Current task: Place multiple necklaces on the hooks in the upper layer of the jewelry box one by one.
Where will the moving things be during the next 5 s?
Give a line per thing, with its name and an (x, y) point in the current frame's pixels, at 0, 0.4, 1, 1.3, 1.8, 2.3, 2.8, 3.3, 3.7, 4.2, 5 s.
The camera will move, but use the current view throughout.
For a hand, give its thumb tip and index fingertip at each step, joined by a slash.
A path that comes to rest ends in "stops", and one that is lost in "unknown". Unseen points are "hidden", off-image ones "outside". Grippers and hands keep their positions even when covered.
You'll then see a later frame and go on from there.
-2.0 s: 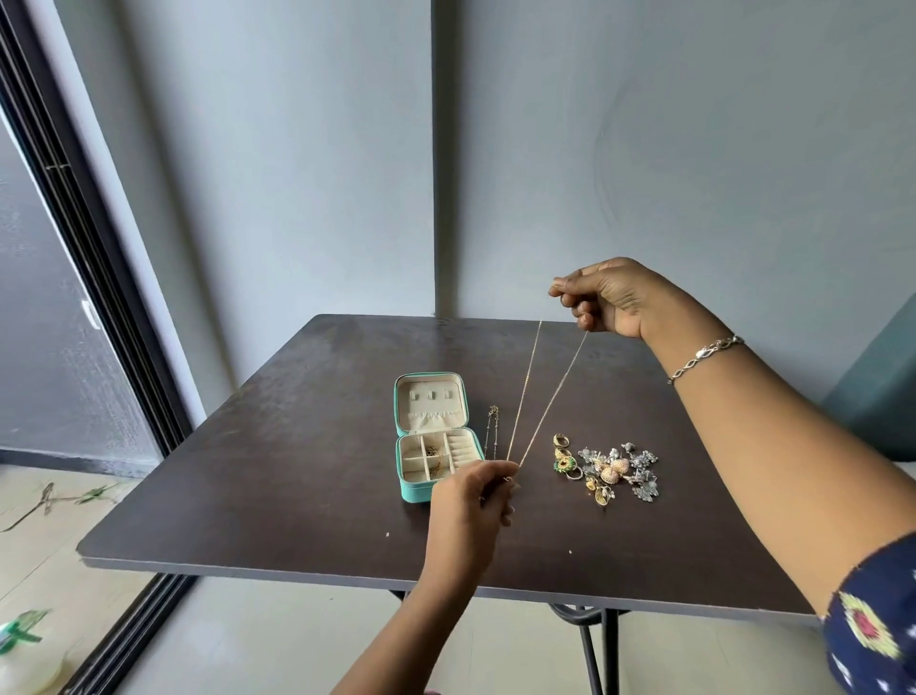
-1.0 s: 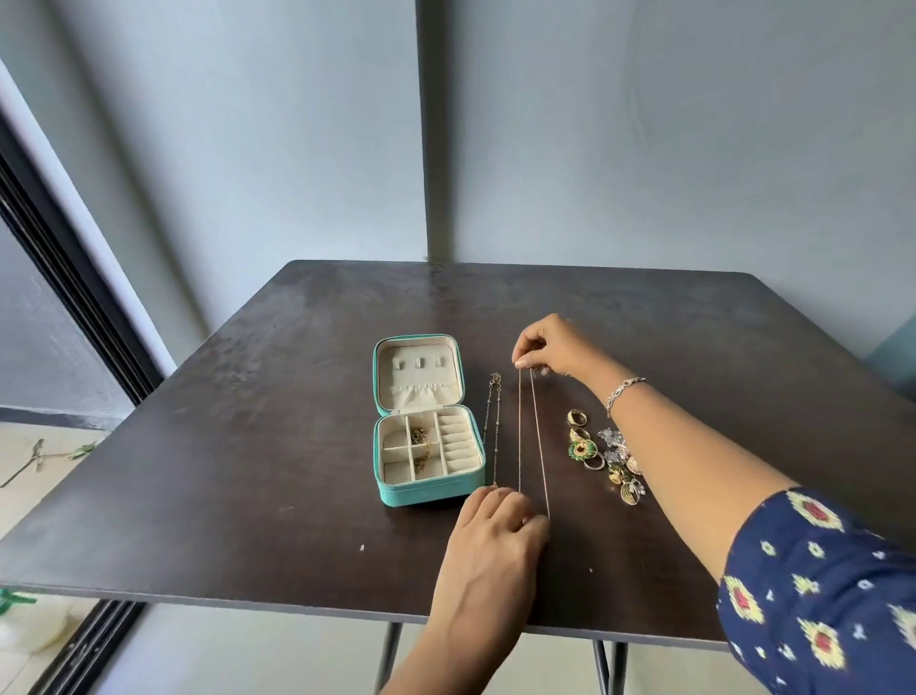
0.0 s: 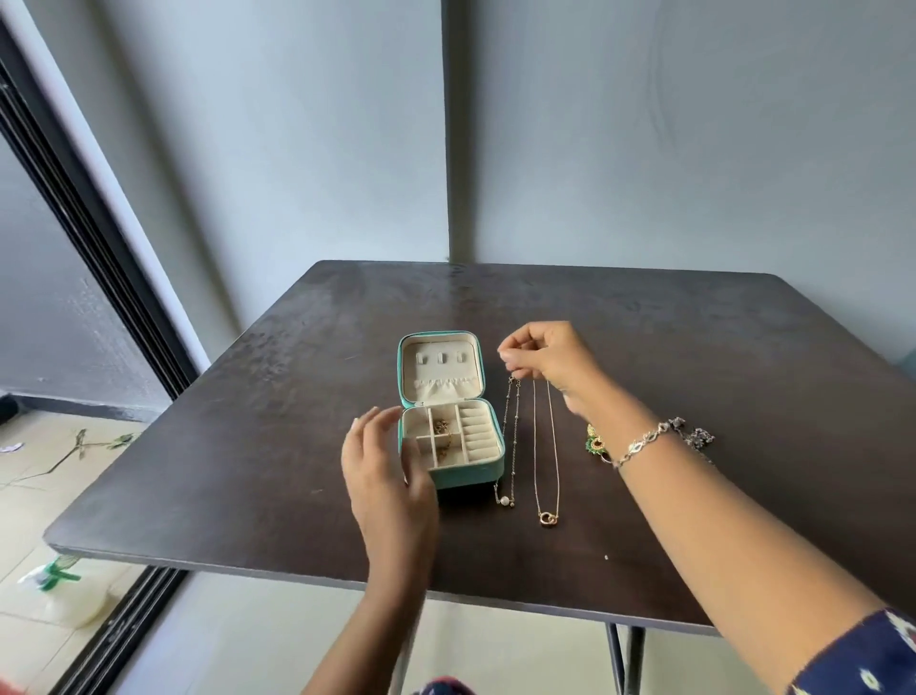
gold twisted chain: (441, 434) (441, 434) hidden hidden hidden (405, 419) (416, 391) (395, 340) (429, 287) (512, 314) (594, 414)
turquoise jewelry box: (448, 410) (444, 411) (427, 419) stops
left hand: (405, 435)/(401, 412) (392, 460)/(399, 410) (370, 467)/(387, 450) (369, 469)/(388, 450) (371, 465)/(389, 454) (397, 407)/(404, 399) (413, 357)/(405, 365) (401, 267)/(399, 274) (330, 159)/(329, 171) (380, 318)/(379, 330) (584, 532)/(585, 537)
right hand: (500, 357)/(503, 353) (486, 411)/(463, 390) (426, 452)/(407, 452) (418, 443)/(400, 443) (411, 447)/(406, 443) (410, 397)/(408, 395) (427, 342)/(426, 341) (443, 303)/(434, 310) (511, 302)/(507, 310) (642, 274)/(638, 268) (616, 304)/(612, 295)

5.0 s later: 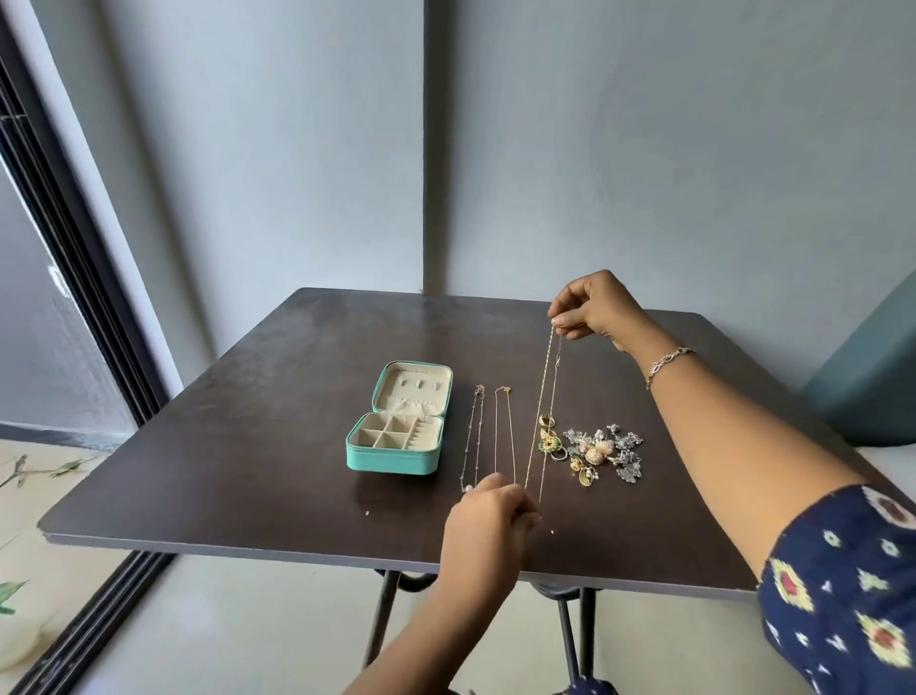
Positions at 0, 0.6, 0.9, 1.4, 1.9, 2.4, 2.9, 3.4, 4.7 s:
gold twisted chain: (542, 414) (533, 444) (531, 446) stops
left hand: (533, 509)/(534, 513) (534, 536)/(532, 535) (536, 518)/(531, 530) (547, 497)/(536, 507) (351, 400)/(358, 403) (351, 456)/(362, 438) (366, 453)/(383, 432) (425, 441)/(446, 430) (425, 410)/(431, 402)
right hand: (561, 327)/(557, 319) (529, 381)/(525, 376) (525, 390)/(521, 386) (518, 379)/(518, 378) (445, 412)/(449, 402) (433, 455)/(433, 422) (433, 453)/(434, 435) (463, 420)/(462, 411) (479, 366)/(480, 369)

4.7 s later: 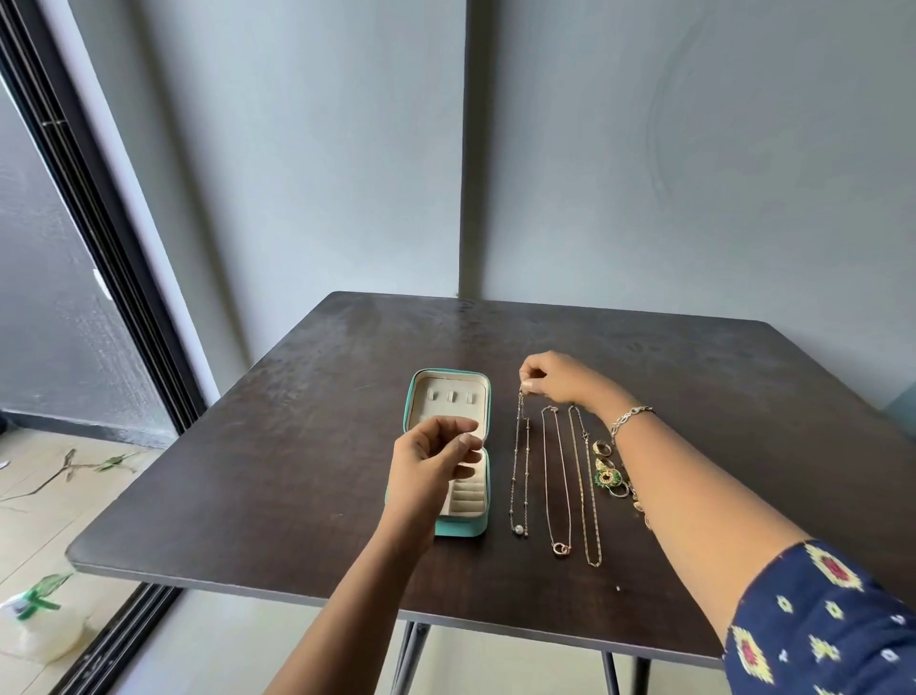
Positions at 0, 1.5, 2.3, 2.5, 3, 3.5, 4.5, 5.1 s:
beaded chain necklace with pearl: (521, 464) (593, 425) (629, 416) (620, 405) (638, 429) (597, 438) (632, 532) (610, 514)
left hand: (472, 438)/(479, 430) (545, 412)/(550, 420) (566, 448)/(565, 456) (540, 411)/(552, 418) (542, 372)/(563, 367) (538, 355)/(555, 339) (574, 389)/(598, 367) (560, 352)/(582, 333)
right hand: (526, 383)/(528, 387) (535, 270)/(525, 276) (590, 270)/(588, 273) (600, 258)/(593, 252) (573, 315)/(555, 312) (597, 382)/(592, 359) (598, 442)/(553, 416) (588, 450)/(539, 408)

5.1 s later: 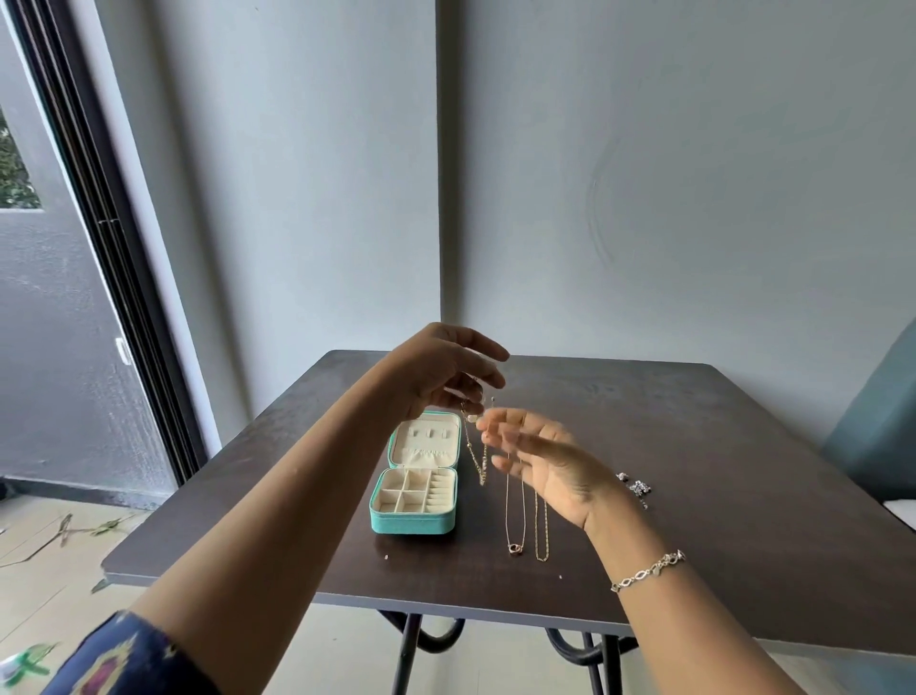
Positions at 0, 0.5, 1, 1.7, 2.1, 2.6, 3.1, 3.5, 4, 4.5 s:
beaded chain necklace with pearl: (478, 441) (481, 436) (478, 427) (467, 438) (474, 433) (455, 426) (431, 412) (415, 414) (400, 430) (403, 433)
left hand: (490, 376)/(505, 362) (490, 375)/(502, 363) (477, 368)/(493, 357) (461, 394)/(481, 387) (465, 391)/(462, 382) (423, 379)/(422, 386) (396, 433)/(390, 429) (399, 447)/(402, 423) (399, 440)/(400, 419) (395, 439)/(401, 419)
right hand: (504, 438)/(482, 421) (475, 442)/(482, 440) (476, 456)/(479, 445) (472, 365)/(461, 388) (474, 405)/(462, 393) (446, 395)/(445, 395) (430, 387)/(428, 388) (415, 388)/(414, 389) (403, 405)/(401, 409) (410, 417)/(411, 416)

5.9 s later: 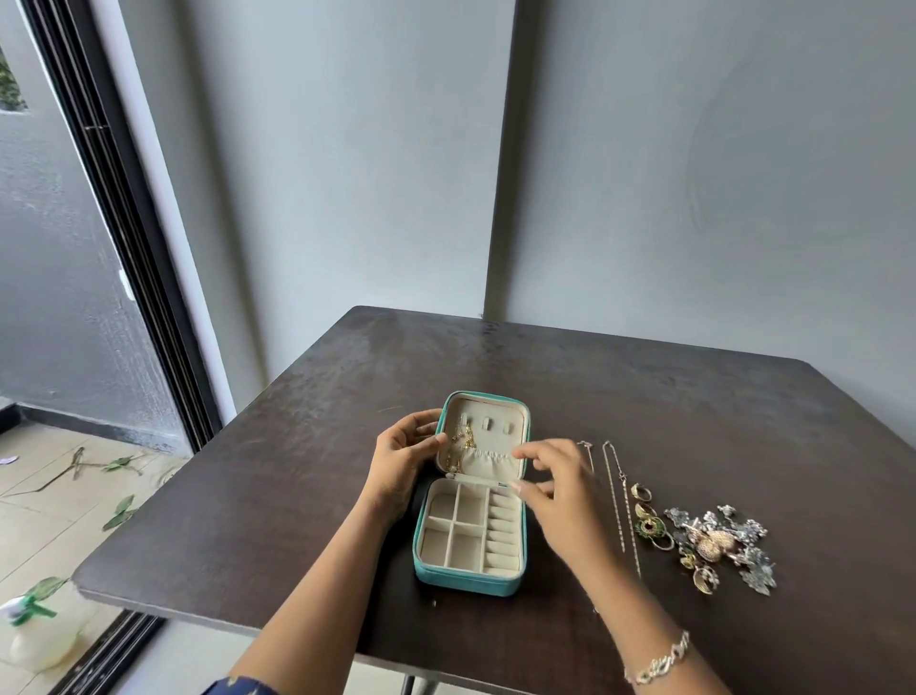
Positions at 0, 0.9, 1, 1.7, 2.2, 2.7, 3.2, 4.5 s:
rose-gold necklace with ring pendant: (587, 466) (587, 466) (587, 466) (589, 523) (592, 522) (615, 525) (622, 466) (738, 446)
left hand: (451, 439)/(451, 418) (513, 486)/(530, 482) (530, 498)/(546, 496) (562, 536)/(583, 525) (562, 532)/(581, 512) (579, 501)/(582, 460) (610, 507)/(621, 507) (668, 457)/(699, 442)
right hand: (513, 483)/(508, 454) (568, 504)/(560, 499) (586, 515)/(582, 514) (586, 439)/(580, 434) (595, 427)/(590, 436) (603, 390)/(613, 402) (616, 349)/(628, 362) (728, 330)/(772, 350)

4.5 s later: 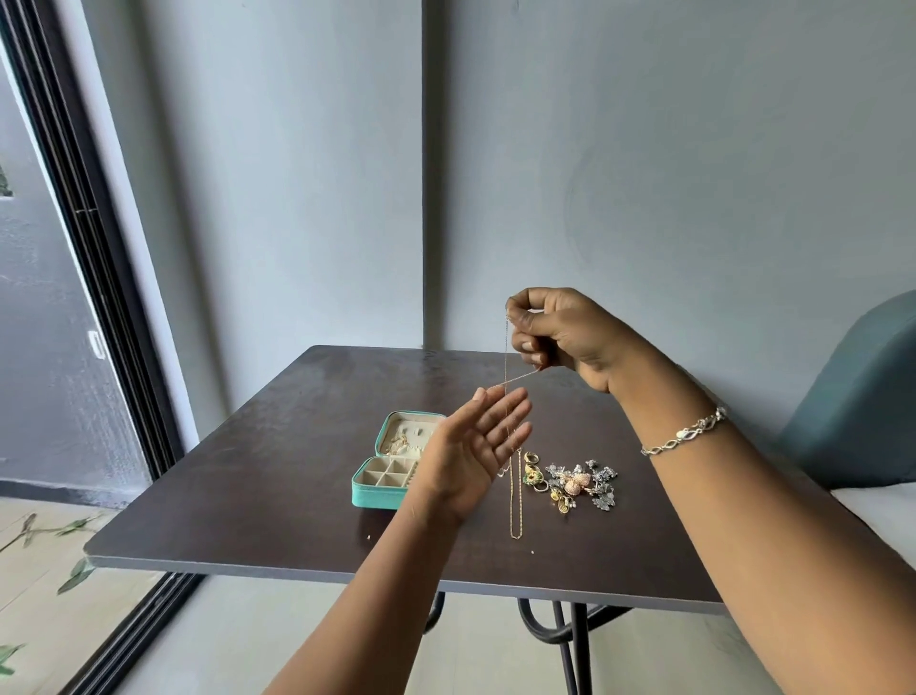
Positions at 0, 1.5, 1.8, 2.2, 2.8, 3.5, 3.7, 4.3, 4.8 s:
rose-gold necklace with ring pendant: (515, 377) (493, 454) (489, 446) (488, 441) (470, 457) (458, 445) (450, 446) (441, 444) (445, 432)
left hand: (488, 392)/(515, 387) (504, 417)/(515, 426) (490, 399)/(498, 407) (480, 390)/(491, 395) (479, 398)/(500, 368) (458, 403)/(461, 393) (460, 401)/(461, 385) (442, 385)/(435, 385) (387, 432)/(380, 449)
right hand: (504, 314)/(514, 320) (490, 447)/(488, 448) (489, 462)/(496, 463) (491, 464)/(482, 465) (486, 389)/(479, 389) (468, 407)/(470, 397) (462, 414)/(462, 397) (449, 400)/(452, 396) (453, 390)/(456, 389)

